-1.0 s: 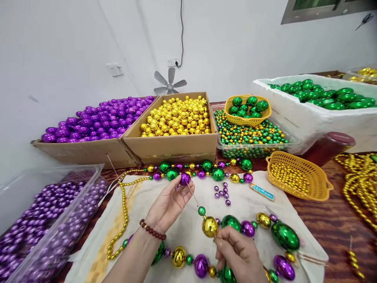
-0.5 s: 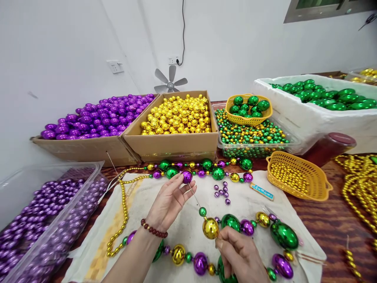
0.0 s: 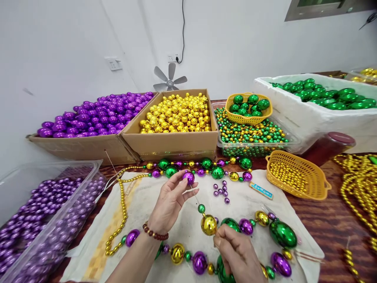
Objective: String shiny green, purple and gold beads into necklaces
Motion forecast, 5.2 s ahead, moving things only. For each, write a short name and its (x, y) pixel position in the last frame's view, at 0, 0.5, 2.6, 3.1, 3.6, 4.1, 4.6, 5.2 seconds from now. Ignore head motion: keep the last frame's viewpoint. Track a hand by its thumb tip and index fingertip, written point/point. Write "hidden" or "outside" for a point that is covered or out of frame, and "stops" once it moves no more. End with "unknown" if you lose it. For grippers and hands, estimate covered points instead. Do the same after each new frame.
long beading needle: (196, 199) (196, 196) hidden hidden hidden (201, 175) (201, 187) (213, 184)
large purple bead: (188, 178) (189, 184) hidden hidden hidden (206, 186) (199, 180) hidden
small green bead: (201, 208) (199, 204) hidden hidden hidden (212, 198) (203, 192) hidden
large gold bead: (209, 225) (207, 219) hidden hidden hidden (220, 214) (209, 206) (204, 210)
small gold bead: hidden hidden hidden (209, 154) (200, 161) (198, 163) (194, 169) hidden
left hand: (188, 178)/(189, 172) (190, 187)/(188, 178) (239, 128)/(236, 126) (208, 152)/(214, 151) (197, 160)/(198, 159) (196, 162)/(196, 159) (195, 167)/(199, 163) (219, 188)/(218, 172)
right hand: (217, 235)/(220, 252) (214, 226)/(215, 242) unknown

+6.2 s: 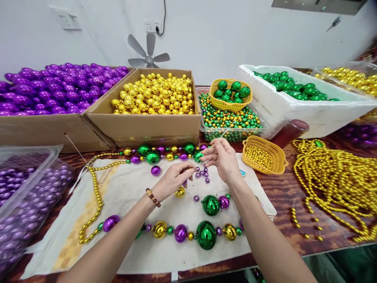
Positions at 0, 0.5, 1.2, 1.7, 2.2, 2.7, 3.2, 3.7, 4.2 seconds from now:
long beading needle: (221, 137) (205, 147) (271, 109) outside outside (365, 45) (247, 113) (186, 148) (201, 141)
large purple bead: (184, 183) (180, 186) hidden hidden (184, 184) (177, 191) (176, 197) stops
large gold bead: (180, 191) (179, 193) (187, 195) stops
partly strung multicolored bead necklace: (206, 234) (206, 234) (207, 246) (213, 248) (212, 247) (207, 246) (205, 242) (204, 237) (205, 236)
left hand: (195, 170)/(197, 177) (192, 172)/(195, 177) (196, 168)/(199, 168) (203, 168)/(207, 170) (187, 172)/(190, 173) (181, 179)/(185, 180) (194, 173)/(197, 178) (192, 173)/(193, 178) (189, 172)/(190, 176)
right hand: (212, 143)/(210, 146) (205, 146)/(203, 151) (277, 105)/(279, 108) (343, 48)/(361, 48) outside (347, 51)/(366, 39) (241, 126)/(243, 125) (206, 161)/(210, 162) (217, 155)/(221, 156)

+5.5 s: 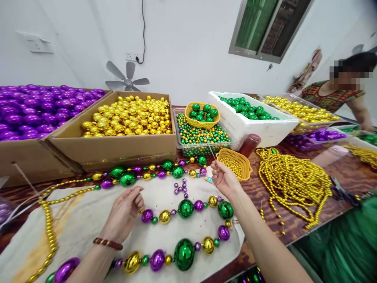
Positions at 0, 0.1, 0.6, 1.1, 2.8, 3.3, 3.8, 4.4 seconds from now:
long beading needle: (212, 153) (218, 155) (232, 147) (224, 153) (202, 173) hidden hidden (128, 155)
small gold bead: (141, 211) (142, 210) (135, 220) stops
large green bead: hidden hidden hidden hidden hidden hidden (203, 110) (65, 244)
left hand: (143, 188)/(144, 189) (140, 190)/(140, 191) (137, 200)/(135, 201) (140, 204)/(136, 202) (199, 120)/(199, 122) unknown
right hand: (216, 162)/(214, 163) (220, 160)/(218, 161) (231, 156)/(229, 154) (223, 159)/(222, 159) (205, 182)/(201, 186) unknown

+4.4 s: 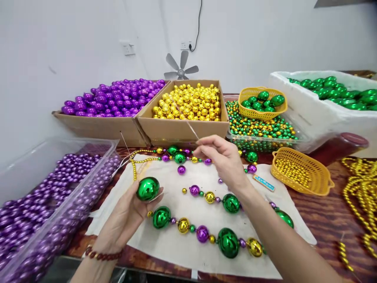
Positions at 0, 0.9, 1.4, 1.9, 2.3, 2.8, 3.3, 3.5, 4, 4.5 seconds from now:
long beading needle: (194, 132) (197, 179) (181, 194) (183, 203) (184, 201) (184, 201) (184, 199) stops
large green bead: (148, 189) (153, 185) (152, 188) (161, 176) (162, 167) (163, 169) (168, 178) stops
left hand: (144, 181)/(150, 175) (148, 182)/(155, 178) (150, 187)/(153, 180) (156, 172)/(159, 165) (154, 163)/(160, 162) (154, 165)/(161, 162) (156, 175)/(164, 163) stops
right hand: (204, 147)/(199, 145) (208, 197)/(205, 199) (196, 216)/(193, 219) (195, 223)/(192, 225) (195, 222)/(192, 226) (195, 219)/(191, 223) (192, 211)/(189, 215) (192, 211)/(188, 216) (194, 209)/(191, 218) (191, 208)/(188, 215)

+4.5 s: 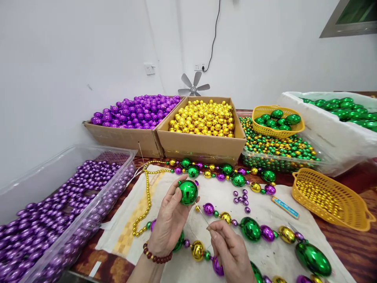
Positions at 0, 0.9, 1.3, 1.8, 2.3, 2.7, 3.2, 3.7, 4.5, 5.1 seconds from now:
long beading needle: (202, 215) (203, 217) (205, 219) (206, 210) (216, 189) (222, 190) (208, 191) (202, 195) (198, 186) (244, 181)
large green bead: (188, 192) (190, 192) (196, 199) (202, 197) (224, 207) (231, 213) (220, 211) (215, 215) (204, 204) (206, 211)
small purple bead: hidden hidden hidden hidden hidden hidden (200, 176) (193, 179) (199, 187) hidden
left hand: (179, 188)/(184, 175) (179, 186)/(186, 176) (185, 192)/(193, 182) (192, 191)/(199, 181) (228, 187)/(231, 187) (239, 201)/(242, 200) (195, 175)/(201, 171) (190, 177)/(195, 172) (198, 182)/(204, 182) (223, 196)/(224, 205)
right hand: (212, 229)/(208, 237) (212, 231)/(208, 241) (213, 232)/(208, 239) (213, 221)/(208, 220) (233, 218)/(229, 225) (238, 226)/(232, 235) (228, 226)/(227, 237) (225, 229)/(226, 242) (210, 216)/(209, 226) (251, 176)/(247, 177)

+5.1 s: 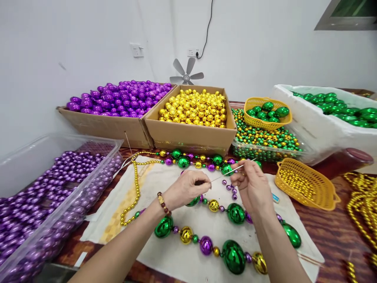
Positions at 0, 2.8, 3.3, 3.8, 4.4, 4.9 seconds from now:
long beading needle: (231, 171) hidden hidden (196, 195) stops
large green bead: (192, 200) (182, 191) (182, 191) (182, 191) (182, 191) hidden
large gold bead: hidden (178, 159) (178, 161) (180, 159) (182, 161) (187, 168)
left hand: (210, 186)/(211, 195) (175, 156)/(181, 150) (171, 156)/(179, 151) (174, 158)/(182, 150) (176, 160)/(181, 151) (181, 168)/(185, 155)

